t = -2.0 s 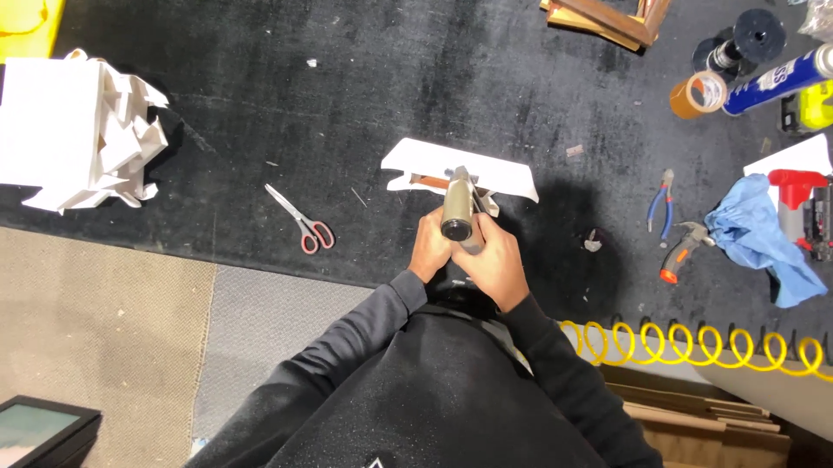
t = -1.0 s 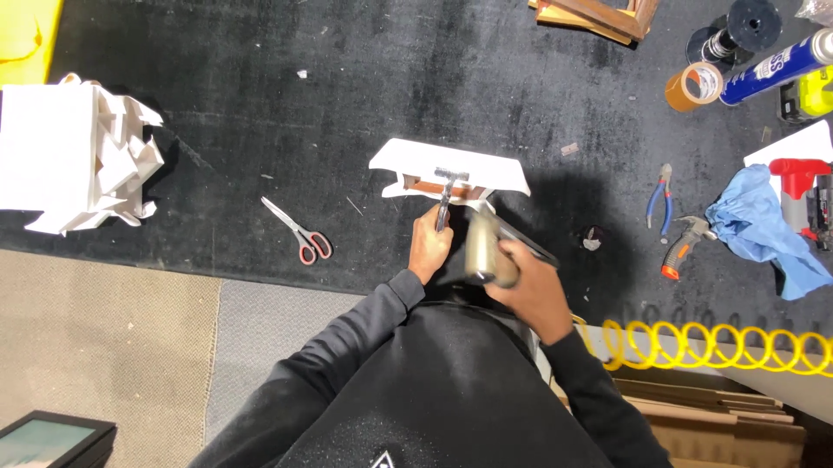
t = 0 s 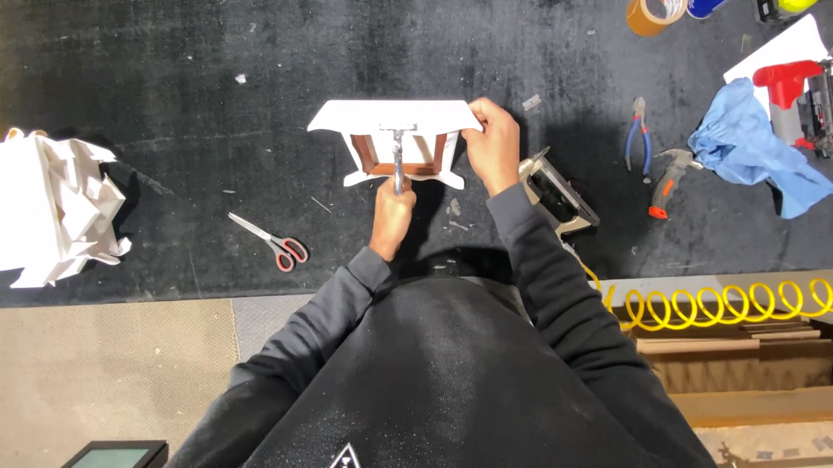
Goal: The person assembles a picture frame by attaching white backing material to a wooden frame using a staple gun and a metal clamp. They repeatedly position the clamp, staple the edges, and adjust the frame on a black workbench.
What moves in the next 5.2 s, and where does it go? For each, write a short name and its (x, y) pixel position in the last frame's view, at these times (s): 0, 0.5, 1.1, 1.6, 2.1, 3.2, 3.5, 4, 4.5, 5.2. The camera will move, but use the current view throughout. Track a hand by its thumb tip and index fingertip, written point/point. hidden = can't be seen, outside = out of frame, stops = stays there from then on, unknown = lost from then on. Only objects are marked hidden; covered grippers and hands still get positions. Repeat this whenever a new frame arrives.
beige pneumatic staple gun: (556, 198) (556, 198) (556, 198) (556, 198) (547, 191) (452, 184) (459, 175) (558, 199) (555, 197) (550, 195)
silver canvas pliers (metal clamp): (398, 156) (438, 156) (439, 165) (439, 167) (438, 173) (434, 156) (441, 175) (442, 179) (421, 169) (362, 152)
left hand: (410, 198)/(412, 196) (447, 208)/(446, 195) (443, 198)/(443, 197) (442, 197)/(442, 196) (438, 210)/(441, 209) (443, 209)/(450, 206) (442, 207)/(445, 206) (444, 214)/(446, 214) (426, 212)/(425, 196) (378, 201)/(378, 186)
right hand: (464, 129)/(464, 120) (463, 124)/(456, 121) (466, 126)/(457, 123) (467, 130)/(459, 124) (522, 217)/(539, 177) (445, 227)/(455, 198) (458, 214)/(466, 177) (538, 215)/(557, 189) (462, 158)/(426, 108) (415, 126)/(403, 100)

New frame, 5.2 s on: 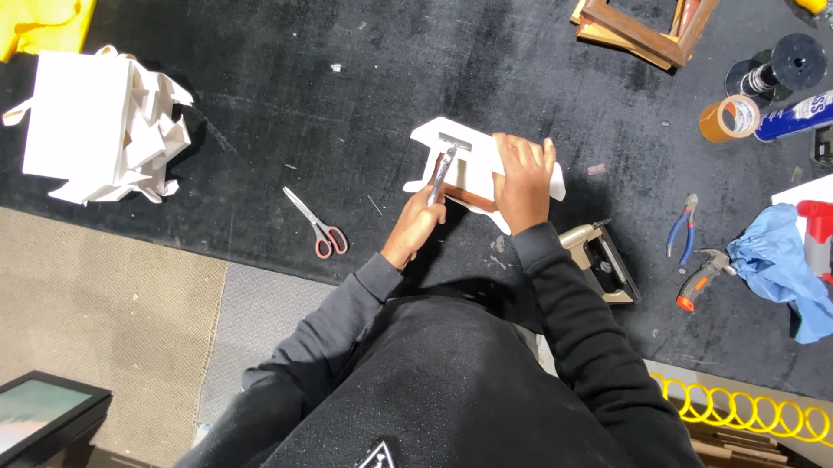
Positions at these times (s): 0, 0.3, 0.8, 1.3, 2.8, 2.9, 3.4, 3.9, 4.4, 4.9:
beige pneumatic staple gun: (597, 261) (597, 261) (597, 261) (597, 261) (530, 264) (511, 249) (475, 194) (536, 245) (609, 265) (607, 268)
silver canvas pliers (metal clamp): (442, 169) (441, 174) (441, 179) (441, 183) (438, 172) (436, 176) (431, 192) (425, 207) (395, 273) (404, 278)
wooden frame wrapped in white canvas: (482, 165) (478, 168) (476, 168) (475, 168) (484, 166) (483, 168) (465, 166) (472, 191) (449, 234) (457, 226)
left hand: (445, 218)/(445, 204) (435, 220)/(437, 218) (437, 219)/(439, 217) (432, 225)/(435, 225) (437, 213)/(438, 214) (435, 217)/(436, 218) (437, 233)/(437, 233) (427, 241)/(431, 242) (391, 306)/(394, 299) (403, 312)/(406, 297)
right hand: (500, 160)/(497, 134) (496, 163)/(491, 139) (497, 161)/(492, 141) (494, 185)/(506, 134) (521, 303)/(530, 266) (495, 285)/(507, 244) (455, 236)/(473, 211) (523, 279)/(542, 245) (584, 271)/(613, 254) (499, 250)/(495, 251)

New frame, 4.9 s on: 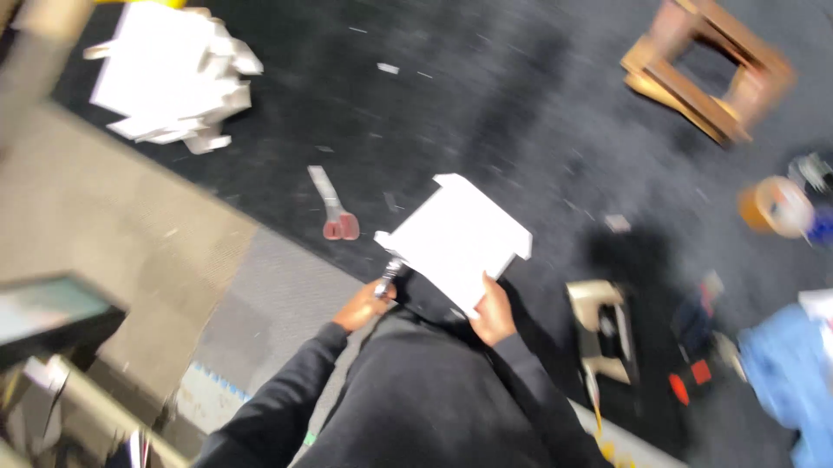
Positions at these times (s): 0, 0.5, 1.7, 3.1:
silver canvas pliers (metal clamp): (388, 276) (424, 232) (233, 164) (374, 196)
wooden frame wrapped in white canvas: (458, 242) (619, 200) (247, 70) (188, 81)
left hand: (386, 310)/(394, 297) (418, 245)/(420, 232) (120, 104)/(131, 127) (367, 234)/(379, 203)
right hand: (491, 276)/(490, 276) (596, 242)/(588, 231) (145, 124)/(149, 108) (514, 317)/(535, 308)

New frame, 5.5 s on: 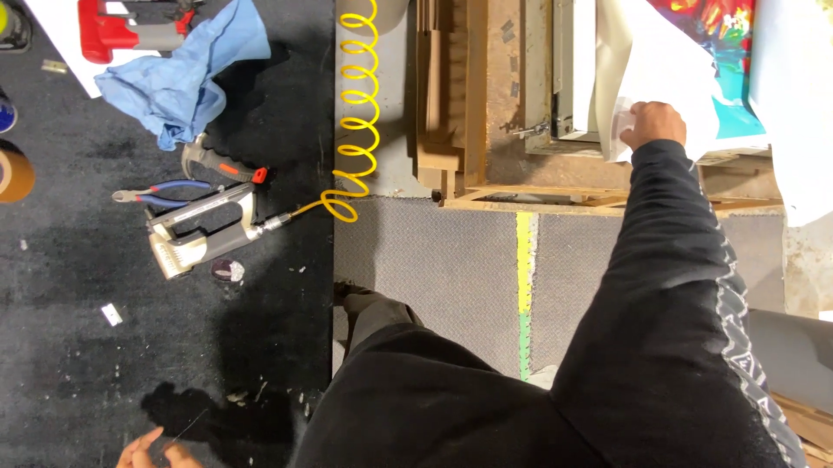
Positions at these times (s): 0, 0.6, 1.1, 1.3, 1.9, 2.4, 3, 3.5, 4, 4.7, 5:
white canvas sheet: (657, 72) (664, 70) (352, 21) (46, 385) (213, 412) (198, 424) (190, 406) (179, 416) (170, 449) (173, 436) (170, 441)
dark brown wooden frame: outside outside outside outside outside outside (187, 419) (182, 419) (175, 437) (176, 435) (171, 440)
right hand: (637, 131)/(633, 116) (638, 110)/(641, 113) (373, 5)/(376, 2) (88, 288)/(134, 270) (83, 329)/(57, 331) outside (245, 391)/(227, 401) (246, 393)/(224, 407) (268, 402)/(223, 422) (238, 400)/(230, 404) (222, 417)/(226, 410)

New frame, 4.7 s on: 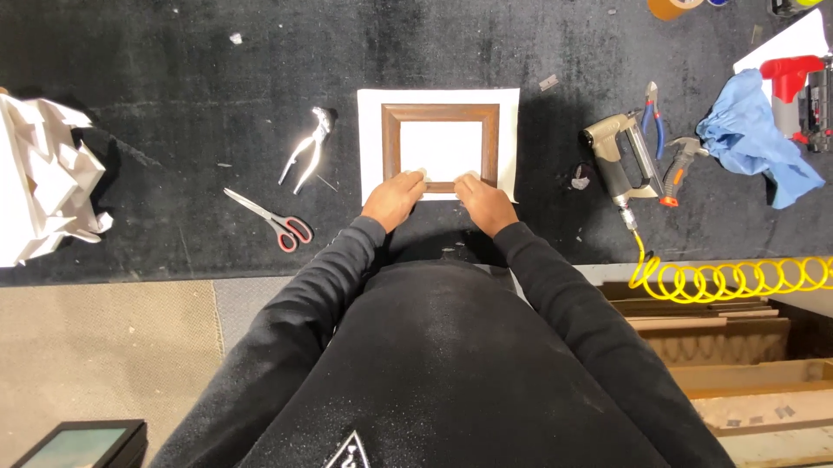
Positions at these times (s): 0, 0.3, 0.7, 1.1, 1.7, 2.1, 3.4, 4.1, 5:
beige pneumatic staple gun: (623, 157) (623, 157) (623, 157) (623, 157) (619, 151) (531, 200) (491, 219) (506, 210) (423, 210)
left hand: (423, 192)/(423, 188) (432, 194)/(431, 181) (435, 189)/(434, 178) (442, 195)/(436, 177) (431, 191)/(440, 177) (432, 186)/(441, 180) (434, 183)/(443, 174) (435, 183)/(441, 175) (397, 185)/(405, 177)
right hand: (462, 198)/(458, 191) (455, 188)/(459, 189) (454, 190)/(456, 188) (455, 193)/(467, 193) (591, 174)/(620, 142) (532, 220)/(540, 212) (490, 231)/(501, 240) (506, 221)/(513, 234) (427, 228)/(438, 214)

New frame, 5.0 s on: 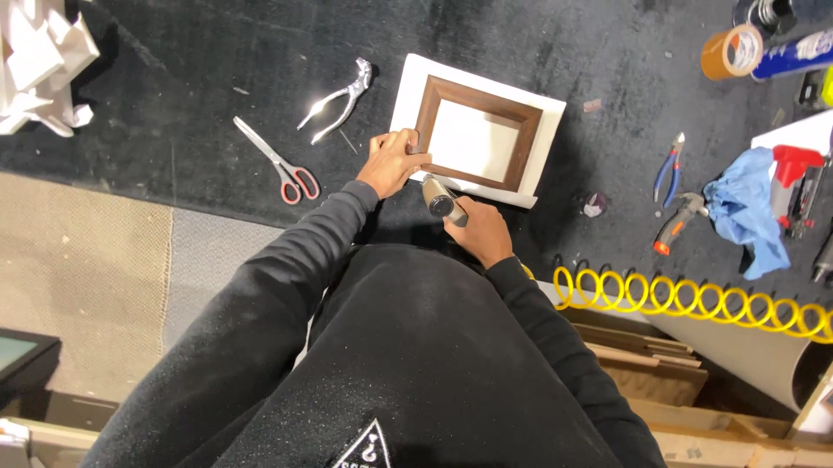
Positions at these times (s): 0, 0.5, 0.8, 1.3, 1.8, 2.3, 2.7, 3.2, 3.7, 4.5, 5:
beige pneumatic staple gun: (442, 200) (440, 199) (439, 200) (437, 199) (518, 223) (595, 212) (608, 211) stops
white canvas sheet: (476, 133) (474, 130) (476, 131) (475, 131) (475, 132) (474, 140) (470, 146) (477, 151) (490, 158) (485, 168) (475, 176)
dark brown wooden frame: (475, 134) (475, 133) (476, 133) (475, 134) (474, 137) (470, 144) (470, 149) (477, 152) (487, 165) (487, 179) (471, 182)
left hand: (419, 167)/(430, 161) (414, 178)/(429, 161) (410, 168)/(430, 160) (411, 166)/(430, 162) (411, 170)/(430, 164) (456, 106)/(463, 85) (474, 84)/(465, 80) (467, 98)/(479, 96) (479, 118)/(487, 117) (486, 163)/(491, 154) (341, 129)/(348, 128)
right hand: (442, 219)/(453, 208) (437, 219)/(450, 207) (438, 218)/(450, 206) (437, 220)/(449, 207) (513, 242)/(528, 217) (582, 200)/(605, 178) (515, 105)/(526, 75) (516, 103)/(519, 111) (535, 126)/(530, 135) (521, 159)/(518, 161) (514, 172)/(511, 173)

